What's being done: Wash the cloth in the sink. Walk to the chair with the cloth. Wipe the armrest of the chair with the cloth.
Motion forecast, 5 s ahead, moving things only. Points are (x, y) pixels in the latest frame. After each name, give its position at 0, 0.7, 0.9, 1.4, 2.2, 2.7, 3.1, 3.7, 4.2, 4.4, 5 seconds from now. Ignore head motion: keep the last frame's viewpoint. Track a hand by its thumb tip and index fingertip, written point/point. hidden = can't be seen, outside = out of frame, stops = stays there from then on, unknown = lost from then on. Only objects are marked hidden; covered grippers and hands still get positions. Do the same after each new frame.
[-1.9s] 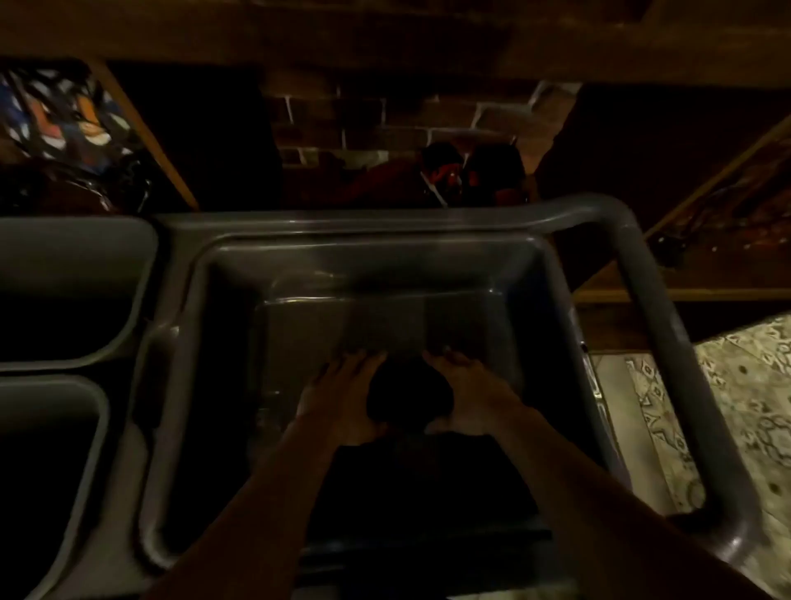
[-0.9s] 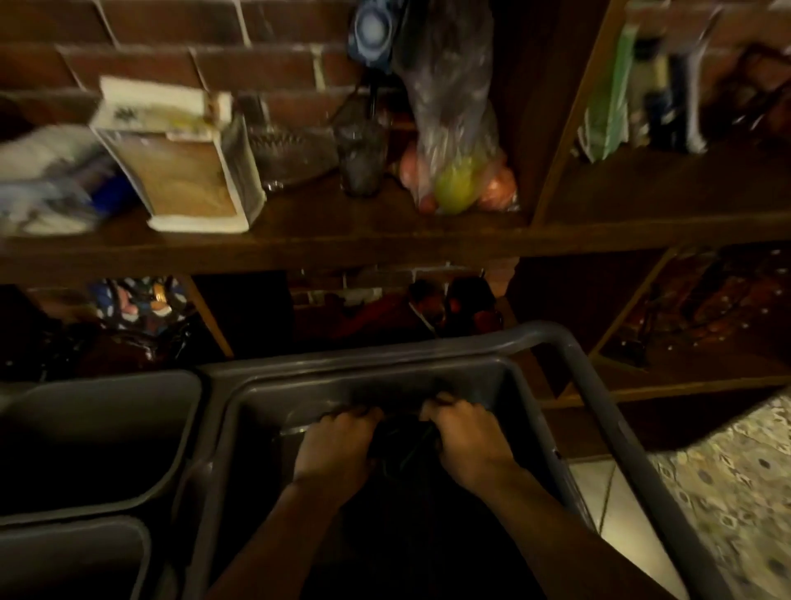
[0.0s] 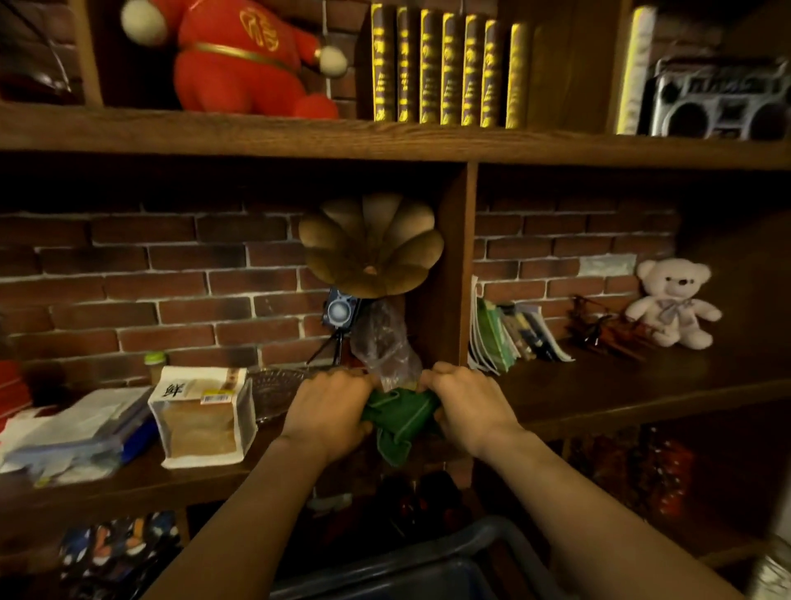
green cloth: (399, 418) (766, 473) outside hidden outside outside outside outside outside hidden outside
left hand: (372, 421)/(378, 388) (721, 461)/(747, 423) outside unknown
right hand: (441, 407)/(420, 390) outside outside unknown

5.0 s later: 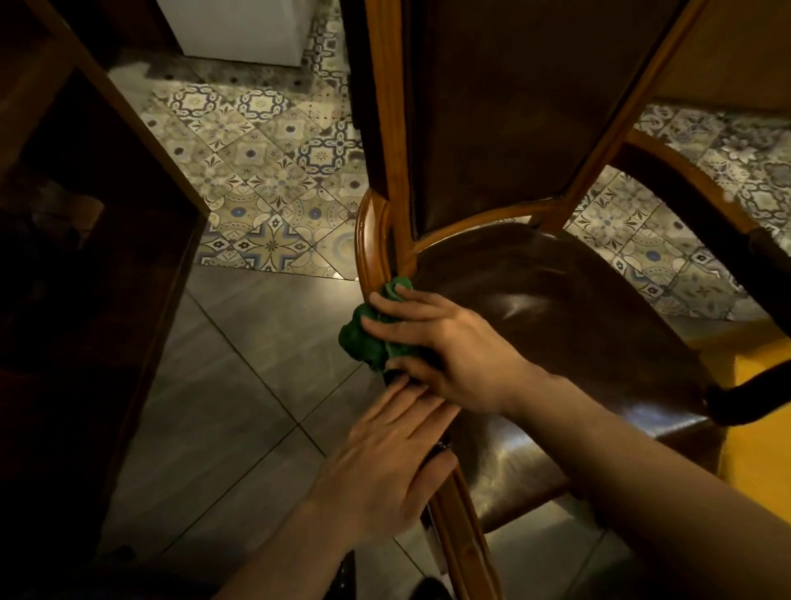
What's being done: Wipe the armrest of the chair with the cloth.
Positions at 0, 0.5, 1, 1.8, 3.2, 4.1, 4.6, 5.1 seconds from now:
green cloth: (374, 328) (351, 231) (359, 286) (464, 409) outside outside (713, 176) (717, 175)
left hand: (453, 447)/(463, 391) (453, 443)/(460, 381) (459, 444)/(462, 381) (459, 446)/(466, 361) outside (776, 195)/outside (694, 152)/(697, 132) (692, 157)/(697, 133)
right hand: (398, 355)/(367, 312) (360, 246)/(338, 209) (375, 307)/(346, 271) (475, 445)/(470, 377) outside outside (725, 192)/(731, 157) (726, 178)/(732, 166)

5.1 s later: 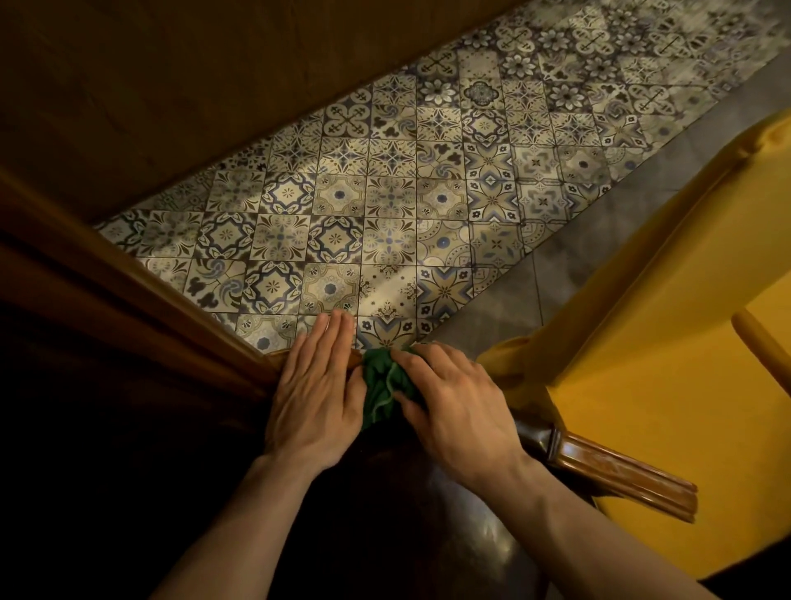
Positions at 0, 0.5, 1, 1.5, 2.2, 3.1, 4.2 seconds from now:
green cloth: (389, 385) (455, 410) (387, 373) (367, 358) (596, 426) (633, 473) (609, 468)
left hand: (356, 367)/(346, 316) (359, 366)/(346, 310) (365, 362)/(341, 307) (356, 354)/(338, 305) (416, 375)/(387, 319) (547, 438)/(530, 409) (621, 487)/(594, 391)
right hand: (397, 393)/(398, 351) (473, 432)/(467, 391) (394, 370)/(385, 326) (374, 356)/(372, 344) (619, 444)/(617, 397) (634, 512)/(641, 460) (618, 512)/(618, 436)

